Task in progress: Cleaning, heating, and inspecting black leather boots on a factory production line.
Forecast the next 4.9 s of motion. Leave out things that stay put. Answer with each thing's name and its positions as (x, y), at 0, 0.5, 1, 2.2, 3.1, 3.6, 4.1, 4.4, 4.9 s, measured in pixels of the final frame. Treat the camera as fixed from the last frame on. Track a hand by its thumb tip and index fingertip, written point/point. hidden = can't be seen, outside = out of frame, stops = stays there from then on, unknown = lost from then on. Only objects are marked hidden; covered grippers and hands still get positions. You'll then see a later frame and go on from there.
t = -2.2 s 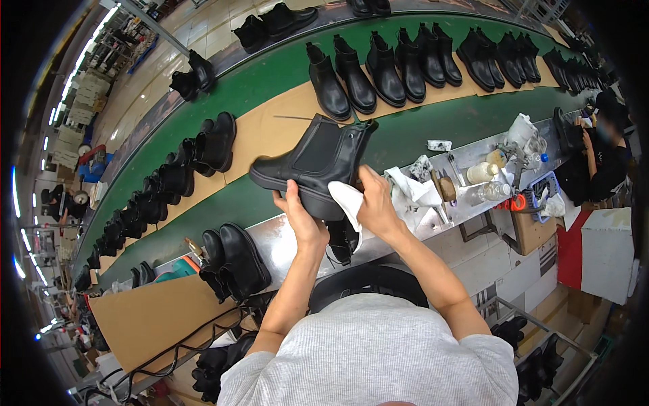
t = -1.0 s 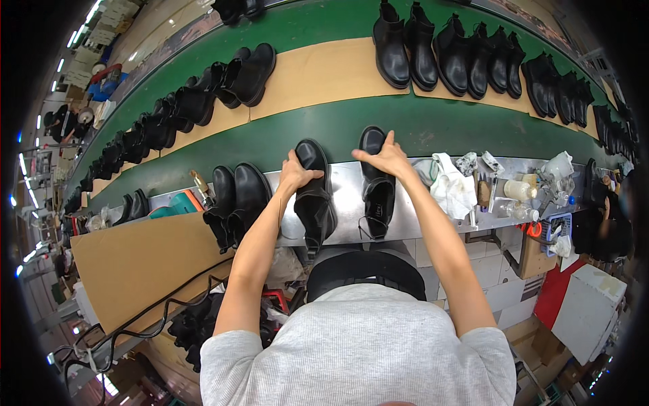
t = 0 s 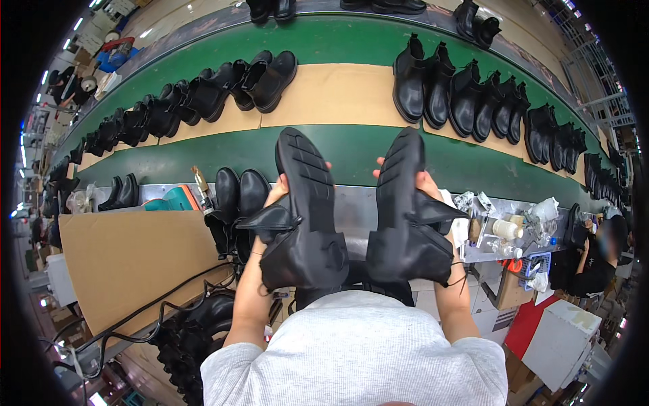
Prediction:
black leather ankle boot: (304, 213) (327, 203) (327, 203) (337, 220) (319, 133) (292, 78) stops
black leather ankle boot: (406, 213) (408, 248) (416, 234) (399, 217) (352, 123) (323, 75) stops
black leather ankle boot: (409, 81) (409, 81) (409, 81) (409, 81) (409, 81) (409, 81) (397, 83) (389, 106) (384, 210)
black leather ankle boot: (437, 88) (437, 88) (437, 88) (437, 88) (437, 88) (437, 88) (422, 95) (422, 102) (350, 203)
black leather ankle boot: (224, 210) (224, 210) (224, 210) (224, 210) (224, 210) (224, 210) (229, 199) (252, 193) (239, 211)
black leather ankle boot: (251, 201) (251, 201) (251, 201) (251, 201) (251, 201) (251, 201) (258, 218) (274, 220) (267, 214)
left hand: (301, 178)/(317, 167) (395, 206)/(378, 162) (377, 217)/(356, 174) (319, 218)/(326, 189) (304, 125)/(306, 136) (294, 159)/(274, 141) (250, 229)/(235, 216) (256, 205)/(240, 193) (301, 208)/(293, 206)
right hand: (427, 172)/(393, 158) (419, 201)/(379, 192) (420, 199)/(404, 185) (403, 158)/(415, 143) (357, 132)/(358, 118) (389, 66)/(401, 50) (415, 79)/(422, 72) (416, 108)/(417, 104) (389, 232)/(387, 226)

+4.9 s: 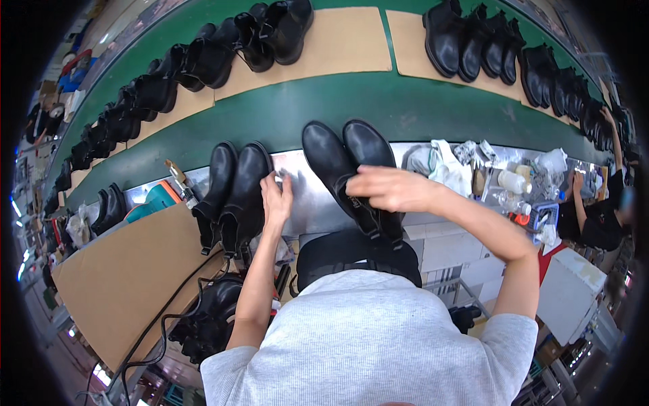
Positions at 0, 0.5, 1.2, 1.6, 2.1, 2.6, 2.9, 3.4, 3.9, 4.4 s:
black leather ankle boot: (375, 173) (388, 167) (380, 164) (373, 161) (410, 164) (405, 138) (395, 142) (368, 175) (377, 171) (386, 166)
black leather ankle boot: (335, 171) (345, 161) (351, 174) (323, 146) (316, 166) (345, 150) (330, 148) (276, 160) (375, 155) (440, 161)
left hand: (285, 177)/(278, 175) (296, 146)/(320, 153) (339, 155)/(368, 155) (298, 144)/(329, 129) (312, 173)/(335, 172) (339, 167)/(309, 118) (322, 136)/(316, 125) (277, 158)/(299, 140) (337, 163)/(354, 128) (437, 166)/(419, 121)
right hand: (383, 198)/(380, 192) (400, 160)/(384, 168) (423, 146)/(384, 150) (399, 161)/(399, 147) (422, 135)/(400, 137) (424, 133)/(434, 118) (411, 126)/(397, 126) (381, 175)/(379, 162) (434, 171)/(433, 161) (472, 166)/(471, 167)

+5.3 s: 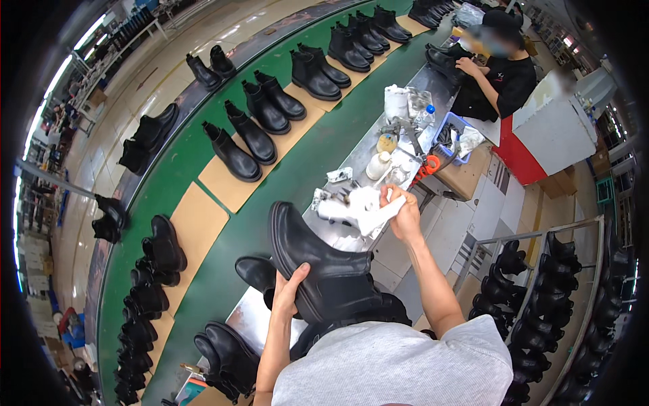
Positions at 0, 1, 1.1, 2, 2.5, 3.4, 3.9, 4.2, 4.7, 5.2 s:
black leather ankle boot: (319, 269) (337, 267) (342, 267) (336, 279) (340, 279) (339, 281) (339, 280) (340, 281) (341, 280) (332, 277)
white cleaning cloth: (371, 210) (396, 205) (406, 204) (346, 277) (348, 265) (344, 268) (348, 264) (348, 259) (355, 244) (350, 256)
left hand: (311, 269)/(297, 251) (338, 262)/(320, 244) (339, 262)/(320, 244) (334, 275)/(318, 252) (339, 276)/(317, 249) (337, 276)/(313, 248) (339, 277)/(320, 250) (339, 277)/(320, 252) (339, 277)/(315, 253) (327, 270)/(316, 258)
right hand: (386, 199)/(380, 190) (409, 177)/(407, 171) (409, 167)/(406, 163) (334, 258)/(313, 208) (336, 253)/(323, 204) (338, 256)/(321, 208) (341, 249)/(321, 207) (338, 248)/(324, 200) (340, 215)/(332, 204) (347, 241)/(327, 226)

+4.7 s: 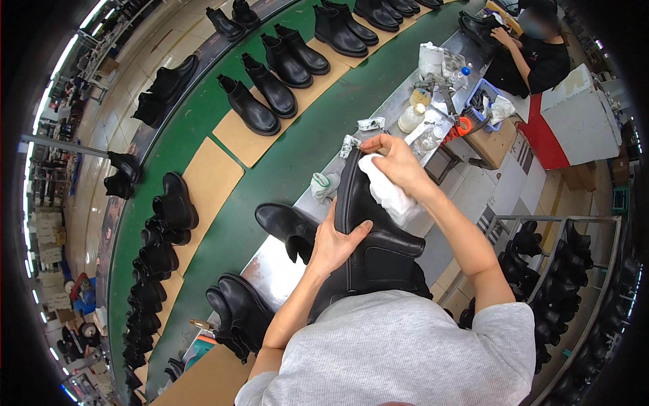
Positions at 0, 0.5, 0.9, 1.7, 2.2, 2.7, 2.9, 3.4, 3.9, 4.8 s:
white cleaning cloth: (388, 191) (384, 203) (368, 211) (375, 217) (376, 218) (376, 211) (376, 221) (375, 208) (372, 216) (375, 214)
left hand: (368, 227)/(342, 200) (355, 218)/(343, 206) (355, 222)/(341, 204) (361, 222)/(341, 196) stops
right hand: (373, 161)/(364, 149) (378, 188)/(359, 171) (353, 199)/(348, 188) (358, 201)/(355, 188) (362, 205)/(358, 187) (363, 200)/(359, 184) (360, 206)/(355, 191) (361, 200)/(356, 179) (359, 203)/(352, 183) (360, 202)/(351, 184)

